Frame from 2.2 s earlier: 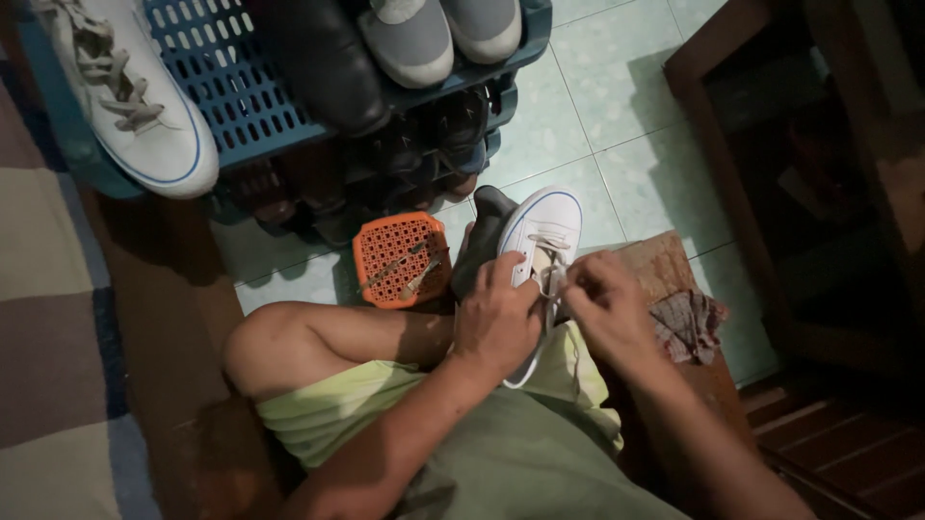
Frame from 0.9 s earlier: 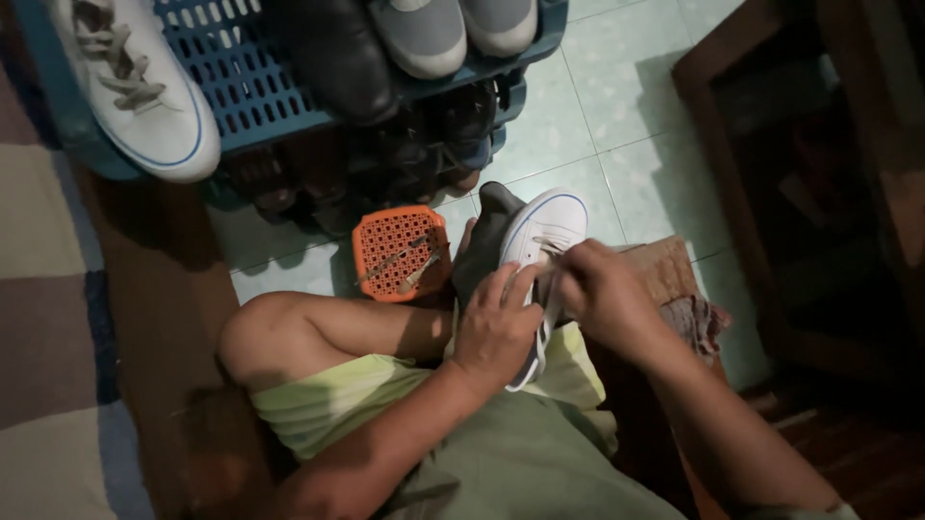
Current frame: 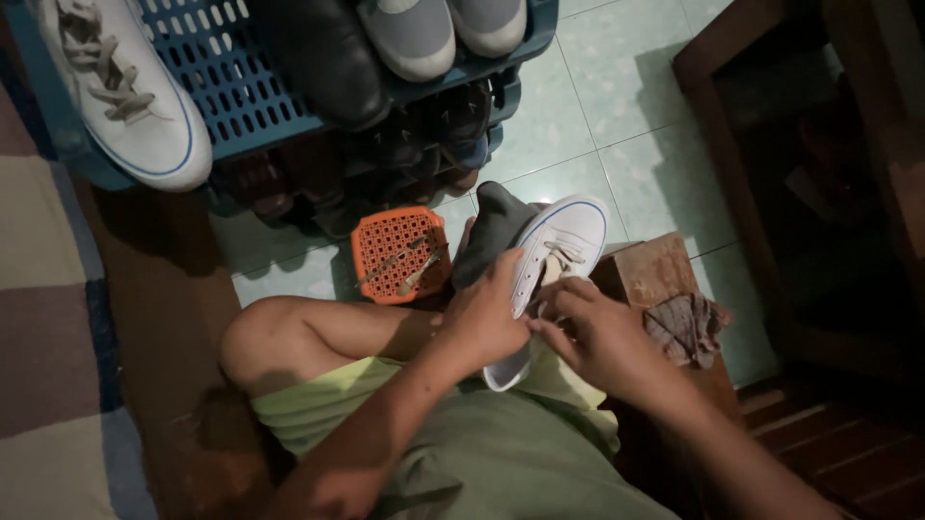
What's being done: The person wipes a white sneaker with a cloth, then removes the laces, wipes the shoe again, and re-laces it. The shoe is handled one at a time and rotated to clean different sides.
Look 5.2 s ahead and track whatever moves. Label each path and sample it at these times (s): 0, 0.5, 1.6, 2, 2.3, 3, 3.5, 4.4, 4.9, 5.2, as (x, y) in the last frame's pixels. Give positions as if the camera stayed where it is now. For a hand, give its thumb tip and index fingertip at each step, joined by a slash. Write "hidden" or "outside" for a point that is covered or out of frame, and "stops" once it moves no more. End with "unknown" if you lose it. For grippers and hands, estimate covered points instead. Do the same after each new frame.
white shoelace: (556, 266) (555, 270) (561, 248) (569, 270) (580, 251) (587, 262) (580, 254) (572, 267) (582, 277) (584, 269)
left hand: (527, 325)/(519, 246) (514, 306)/(495, 250) (532, 277)/(509, 235) (555, 300)/(535, 237) (570, 274)/(566, 280) (564, 276)/(558, 280) (580, 290)/(579, 295) (533, 276)/(552, 288) (543, 311)/(548, 312) (542, 323)/(549, 314)
right hand: (533, 324)/(548, 324) (580, 304)/(575, 263) (582, 286)/(573, 279) (573, 298)/(570, 282) (582, 291)/(584, 290) (574, 315)/(578, 329) (579, 332)/(585, 338) (593, 319)/(599, 333) (631, 266)/(630, 283) (630, 217)/(622, 244)

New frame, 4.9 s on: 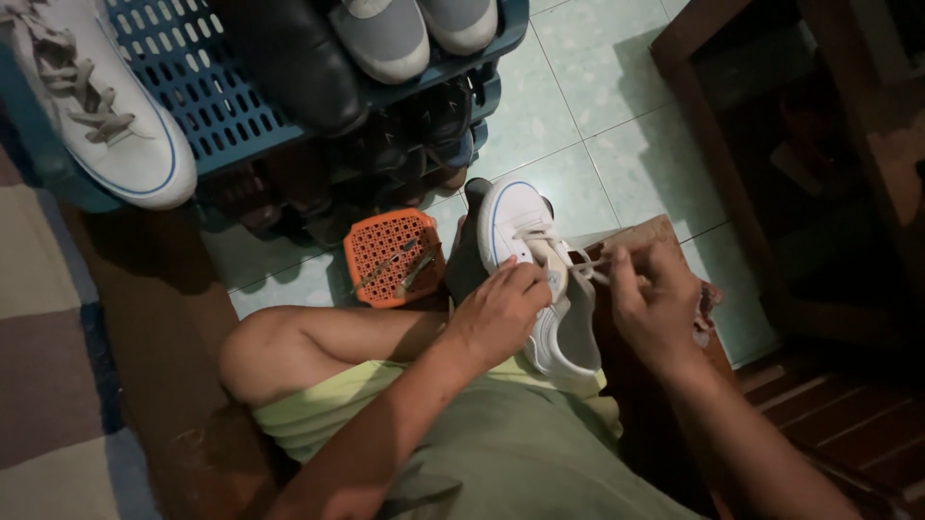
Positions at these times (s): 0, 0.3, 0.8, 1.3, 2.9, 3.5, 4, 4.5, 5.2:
white sneaker with blue stripe: (539, 277) (544, 280) (551, 277) (543, 279) (542, 269) (543, 271) (546, 272) (548, 274) (567, 330)
white shoelace: (575, 264) (576, 256) (571, 237) (554, 256) (672, 228) (682, 224) (694, 219) (606, 186) (488, 316)
left hand: (540, 301)/(544, 302) (539, 313)/(545, 304) (580, 312)/(571, 306) (549, 340)/(557, 281) (537, 319)/(554, 279) (541, 325)/(543, 272) (533, 328)/(541, 277) (545, 326)/(544, 276) (573, 277)/(542, 207)
right hand: (622, 250)/(622, 267) (617, 201)/(611, 229) (593, 155)/(596, 183) (567, 253)/(547, 237) (801, 240)/(788, 248) unknown

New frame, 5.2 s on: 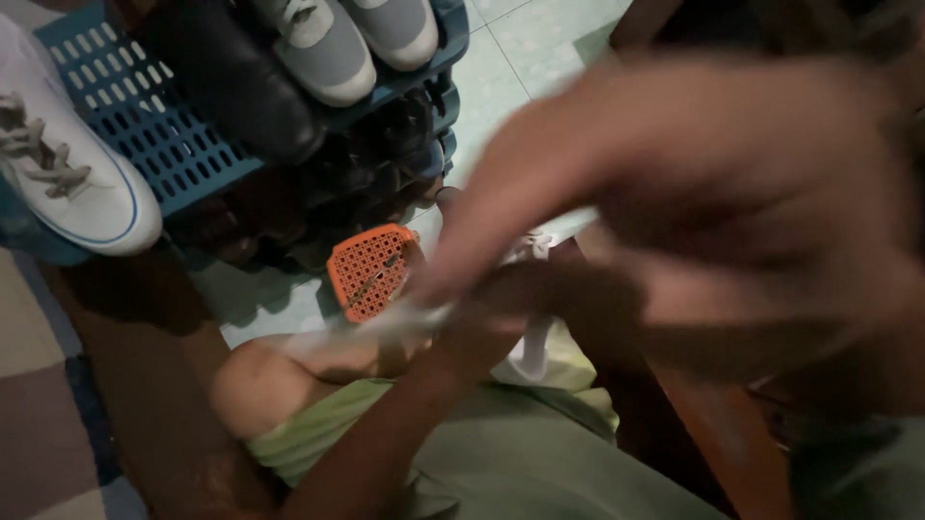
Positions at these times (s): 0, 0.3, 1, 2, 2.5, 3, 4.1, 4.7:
white sneaker with blue stripe: (532, 329) (515, 323) (516, 274) (511, 271) (507, 266) (519, 273) (516, 288) (498, 295)
white shoelace: (383, 329) (368, 353) (458, 293) (470, 298) (495, 289) (595, 217) (515, 247) (494, 216)
left hand: (533, 277)/(492, 212) (490, 282)/(505, 270) (524, 320)/(511, 276) (493, 323)/(493, 323) (564, 368)/(559, 361) (539, 307)/(531, 273) (502, 266)/(498, 282) (511, 250)/(483, 212)
right hand: (518, 233)/(510, 147) (414, 244)/(354, 189) (559, 266)/(553, 249) (520, 292)/(502, 288) (535, 286)/(525, 298) (660, 222)/(647, 188) (514, 240)/(514, 240) (490, 227)/(490, 226)

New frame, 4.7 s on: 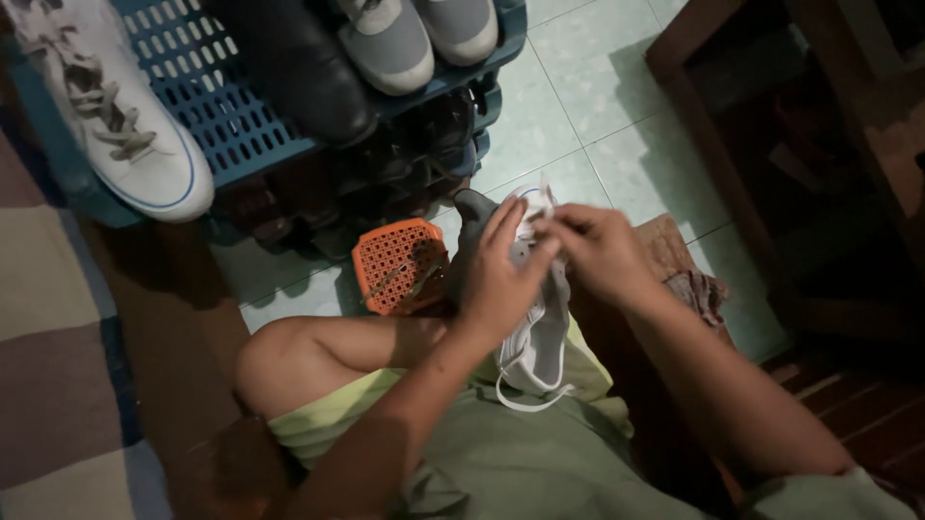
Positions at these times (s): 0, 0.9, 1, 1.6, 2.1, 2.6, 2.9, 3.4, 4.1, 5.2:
white sneaker with blue stripe: (538, 292) (509, 294) (508, 293) (509, 290) (490, 272) (476, 243) (468, 237) (491, 253) (440, 220) (250, 163)
white shoelace: (539, 214) (499, 236) (498, 235) (493, 240) (475, 234) (476, 199) (467, 195) (498, 200) (459, 177) (282, 138)
left hand: (556, 248)/(528, 209) (514, 302)/(474, 257) (512, 300)/(474, 255) (512, 299)/(480, 259) (483, 273)/(468, 248) (467, 246)/(452, 223) (467, 244)/(447, 218) (452, 232)/(432, 208) (409, 214)/(451, 211) (232, 211)/(235, 161)
right hand: (535, 224)/(534, 224) (508, 252)/(501, 244) (507, 249)/(498, 240) (501, 258)/(493, 249) (490, 256)/(481, 244) (473, 229)/(472, 216) (460, 224)/(458, 215) (505, 229)/(498, 222) (497, 254)/(495, 254) (385, 247)/(352, 223)

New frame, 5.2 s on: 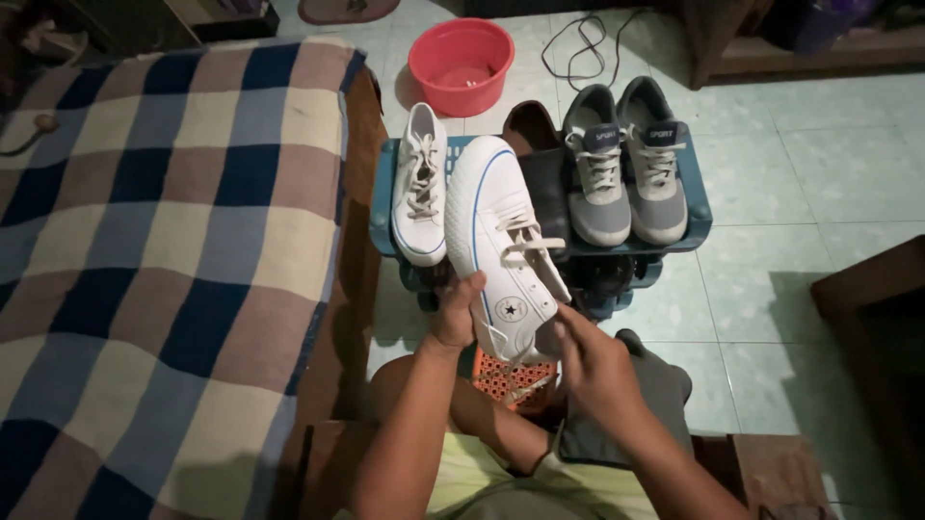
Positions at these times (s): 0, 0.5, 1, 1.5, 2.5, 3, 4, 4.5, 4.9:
white sneaker with blue stripe: (500, 248) (479, 234) (448, 253) (482, 236) (446, 254) (447, 258) (506, 292) (538, 281) (533, 284)
white shoelace: (526, 243) (501, 225) (477, 261) (512, 233) (493, 356) (486, 362) (518, 256) (549, 250) (541, 251)
left hand: (479, 271)/(489, 244) (451, 247)/(470, 210) (414, 238)/(443, 221) (467, 246)/(484, 231) (411, 257)/(438, 233) (416, 266)/(439, 244) (476, 279)/(501, 273) (534, 334)/(517, 295) (530, 325)/(516, 293)
right hand: (562, 334)/(548, 308) (533, 336)/(541, 328) (601, 335)/(608, 332) (533, 311)/(532, 290) (526, 445)/(538, 451) (513, 483)/(536, 479) (542, 322)/(544, 266) (561, 315)/(559, 262) (559, 317)/(559, 271)

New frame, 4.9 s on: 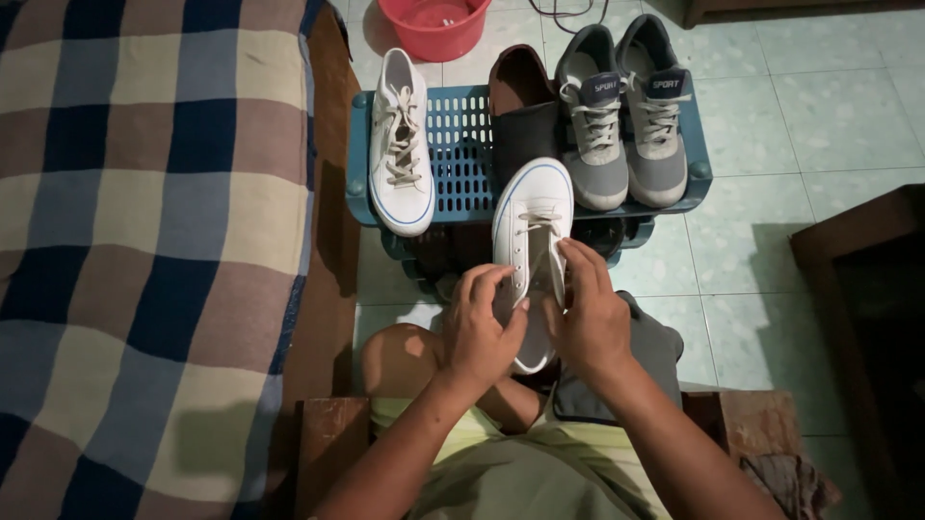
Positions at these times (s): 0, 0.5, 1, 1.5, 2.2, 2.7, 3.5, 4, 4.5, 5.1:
white sneaker with blue stripe: (530, 260) (530, 257) (505, 256) (506, 252) (474, 272) (492, 234) (472, 235) (470, 235) (463, 240) (491, 265)
white shoelace: (539, 224) (549, 216) (527, 232) (528, 239) (486, 244) (501, 199) (479, 213) (477, 212) (501, 258) (519, 270)
left hand: (528, 302)/(513, 270) (492, 277)/(467, 251) (488, 272)/(500, 256) (493, 291)/(502, 268) (452, 267)/(476, 263) (469, 219)/(488, 223) (466, 276)/(489, 281) (463, 271)/(475, 285) (443, 272)/(453, 286) (455, 305)/(463, 315)
right hand: (558, 293)/(559, 246) (568, 282)/(558, 268) (549, 301)/(543, 295) (531, 315)/(525, 295) (538, 316)/(537, 302) (520, 288)/(531, 278) (496, 316)/(503, 279) (486, 305)/(491, 281) (547, 282)/(546, 292) (544, 252)/(564, 234)

